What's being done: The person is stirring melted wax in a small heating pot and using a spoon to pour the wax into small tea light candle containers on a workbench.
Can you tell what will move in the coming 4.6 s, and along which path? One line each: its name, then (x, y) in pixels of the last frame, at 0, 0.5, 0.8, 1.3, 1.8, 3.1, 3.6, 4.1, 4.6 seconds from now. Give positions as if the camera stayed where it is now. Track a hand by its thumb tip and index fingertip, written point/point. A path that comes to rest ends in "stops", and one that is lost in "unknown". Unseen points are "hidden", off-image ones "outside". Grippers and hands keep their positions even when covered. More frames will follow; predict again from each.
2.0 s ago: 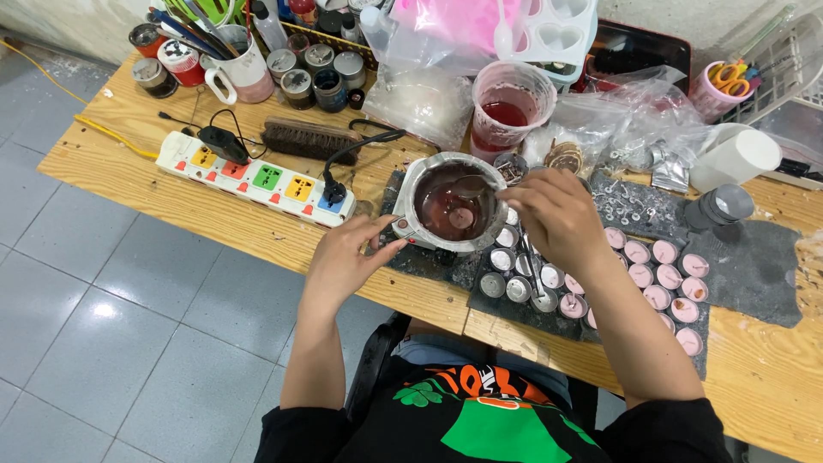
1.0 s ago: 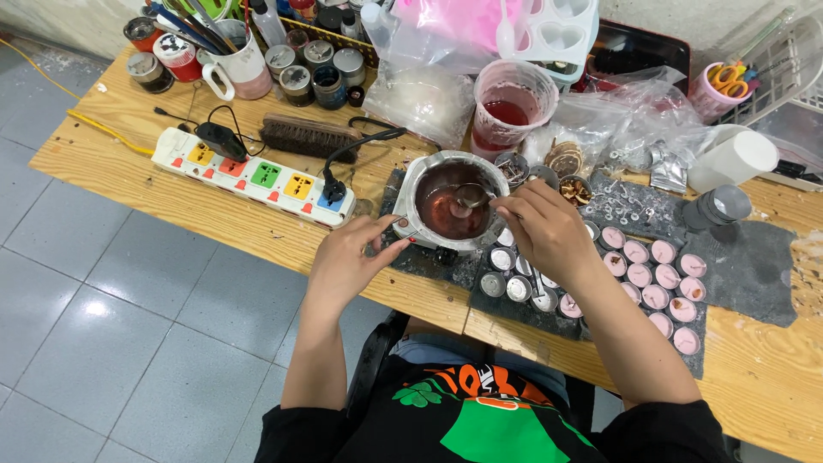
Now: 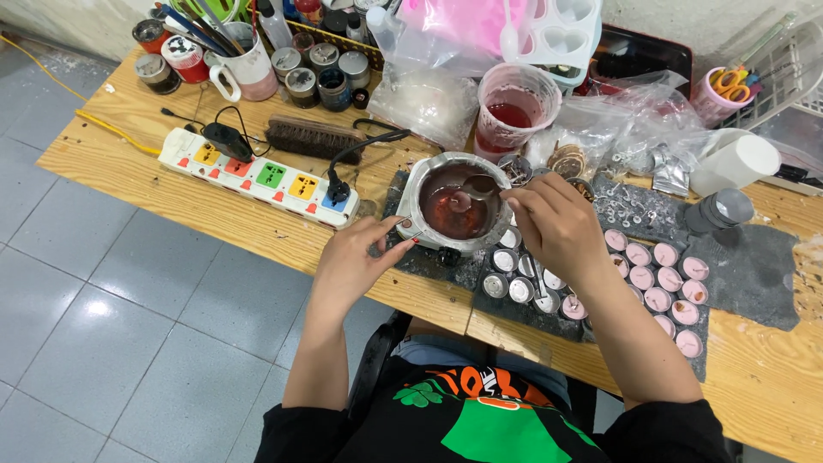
metal spoon: (489, 190) (474, 195) (470, 208) (480, 190) (478, 195) (465, 201) (478, 204) (472, 206) (468, 196)
right hand: (508, 201)/(506, 196) (487, 207)/(488, 201) (481, 215)/(480, 205) (496, 173)/(501, 181) (492, 211)/(491, 204) (487, 213)/(484, 206) (509, 203)/(506, 202) (487, 209)/(489, 206) (485, 204)/(484, 199)

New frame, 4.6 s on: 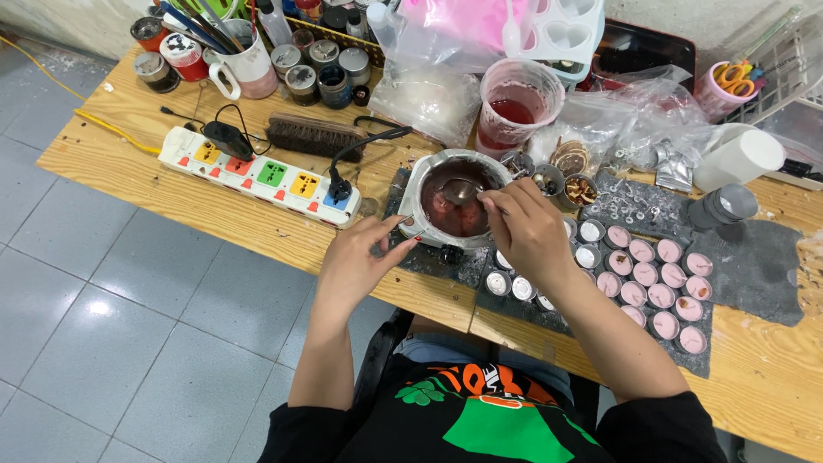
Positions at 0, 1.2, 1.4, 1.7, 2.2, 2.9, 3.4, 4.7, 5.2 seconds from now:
metal spoon: (471, 193) (492, 177) (479, 192) (480, 190) (486, 187) (499, 197) (494, 216) (490, 239) (501, 217)
right hand: (488, 201)/(487, 196) (508, 178)/(508, 178) (501, 201)/(498, 193) (499, 204)/(497, 196) (505, 190)/(504, 185) (532, 173)/(515, 183) (536, 206)/(521, 208) (521, 270)/(527, 261) (551, 218)/(544, 212)

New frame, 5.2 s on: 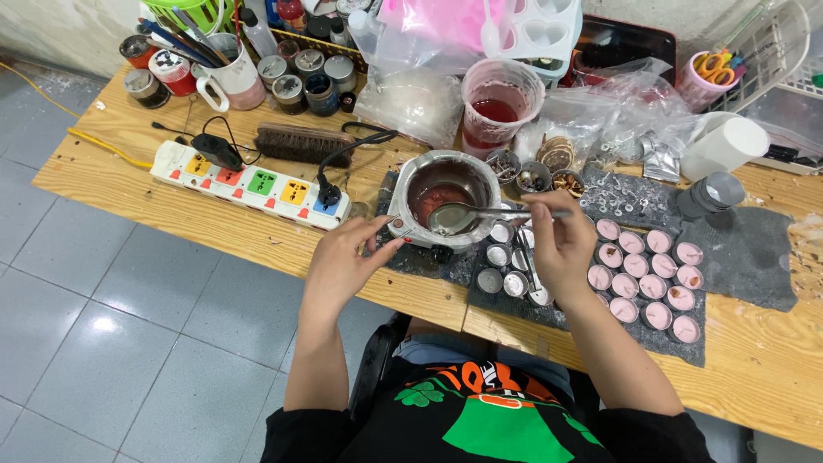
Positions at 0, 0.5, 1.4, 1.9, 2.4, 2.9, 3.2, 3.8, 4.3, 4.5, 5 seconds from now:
metal tweezers: (526, 260) (526, 260) (520, 234) (555, 224) (547, 229) (475, 227) (530, 240) (689, 210) (679, 193) (709, 194) (618, 247)
right hand: (534, 210)/(527, 205) (535, 205)/(526, 200) (519, 249)/(537, 248) (568, 230)/(553, 222) (539, 223)/(540, 206) (489, 236)/(491, 228) (544, 253)/(540, 244) (689, 211)/(690, 208) (676, 202)/(685, 199) (696, 199)/(710, 191) (615, 243)/(628, 245)

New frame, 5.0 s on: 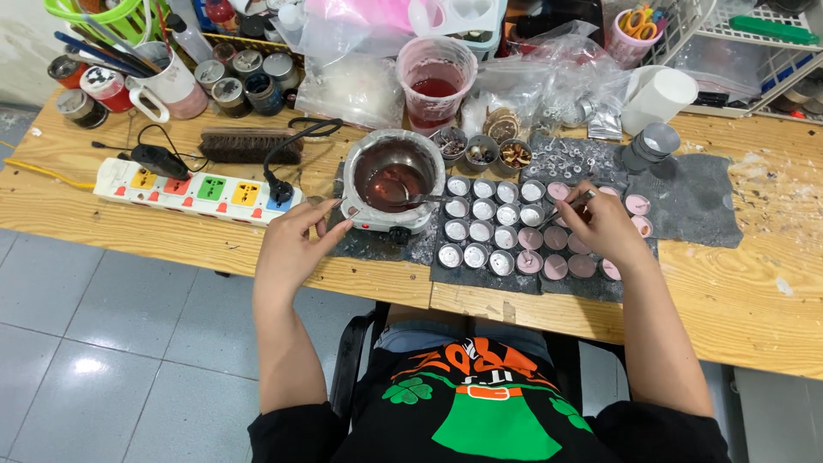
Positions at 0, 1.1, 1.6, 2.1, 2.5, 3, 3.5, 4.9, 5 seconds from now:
metal spoon: (426, 198) (426, 198) (426, 198) (426, 198) (426, 198) (426, 198) (426, 198) (420, 167) (417, 152)
metal tweezers: (563, 210) (407, 158) (415, 170) (421, 177) (429, 179) (519, 169) (461, 215) (419, 203) (419, 203)
pink tea light candle: (530, 238) (402, 179) (378, 175) stops
right hand: (559, 205)/(571, 207) (419, 158)/(419, 138) (432, 174)/(435, 160) (445, 186)/(450, 178) (450, 188)/(456, 178) (530, 181)/(530, 169) (478, 221)/(482, 191) (466, 126)/(453, 142) (467, 118)/(454, 131)

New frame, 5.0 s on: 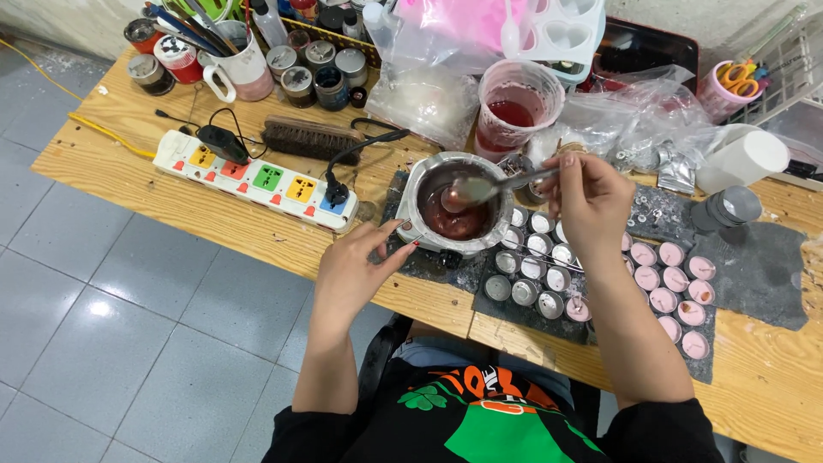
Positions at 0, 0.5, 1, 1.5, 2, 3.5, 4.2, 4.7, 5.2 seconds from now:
metal spoon: (504, 184) (473, 196) (472, 201) (481, 211) (477, 211) (480, 205) (486, 210) (470, 206) (483, 195)
right hand: (565, 158)/(545, 167) (490, 198)/(496, 193) (495, 215)/(488, 203) (503, 221)/(498, 213) (500, 229)/(492, 217) (496, 225)/(490, 217) (503, 213)/(502, 208) (497, 218)/(491, 211) (512, 200)/(510, 194)

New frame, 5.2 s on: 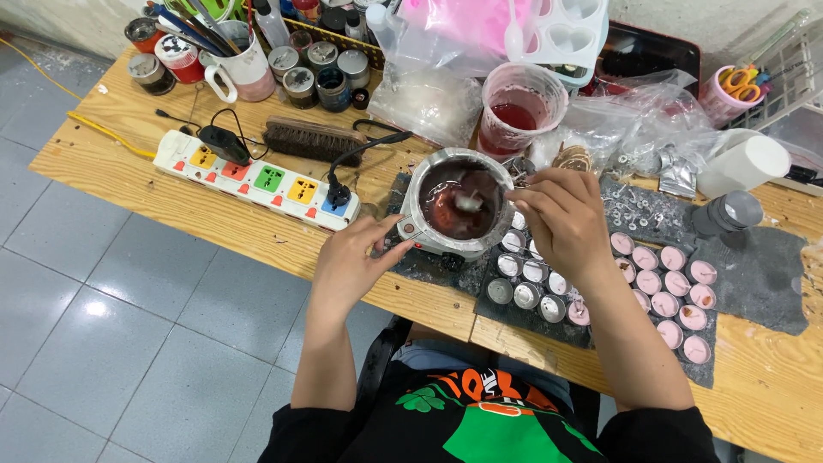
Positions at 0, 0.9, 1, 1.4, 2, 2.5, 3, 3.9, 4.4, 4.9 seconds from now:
metal spoon: (486, 197) (493, 206) (499, 202) (484, 227) stops
metal tweezers: (527, 258) (527, 258) (527, 258) (527, 258) (552, 225) (473, 211) (473, 212) (511, 194) (504, 207) (492, 207)
pink tea light candle: hidden (444, 214) (444, 214) (444, 214) (444, 214) (444, 214) (441, 214) (483, 191) (474, 204) (462, 225)
right hand: (514, 203)/(511, 197) (521, 187)/(509, 184) (519, 194)/(522, 170) (563, 268)/(565, 248) (567, 229)/(567, 206) (486, 211)/(483, 205) (480, 212)/(487, 207) (537, 196)/(531, 195) (538, 204)/(526, 205) (497, 208)/(511, 201)

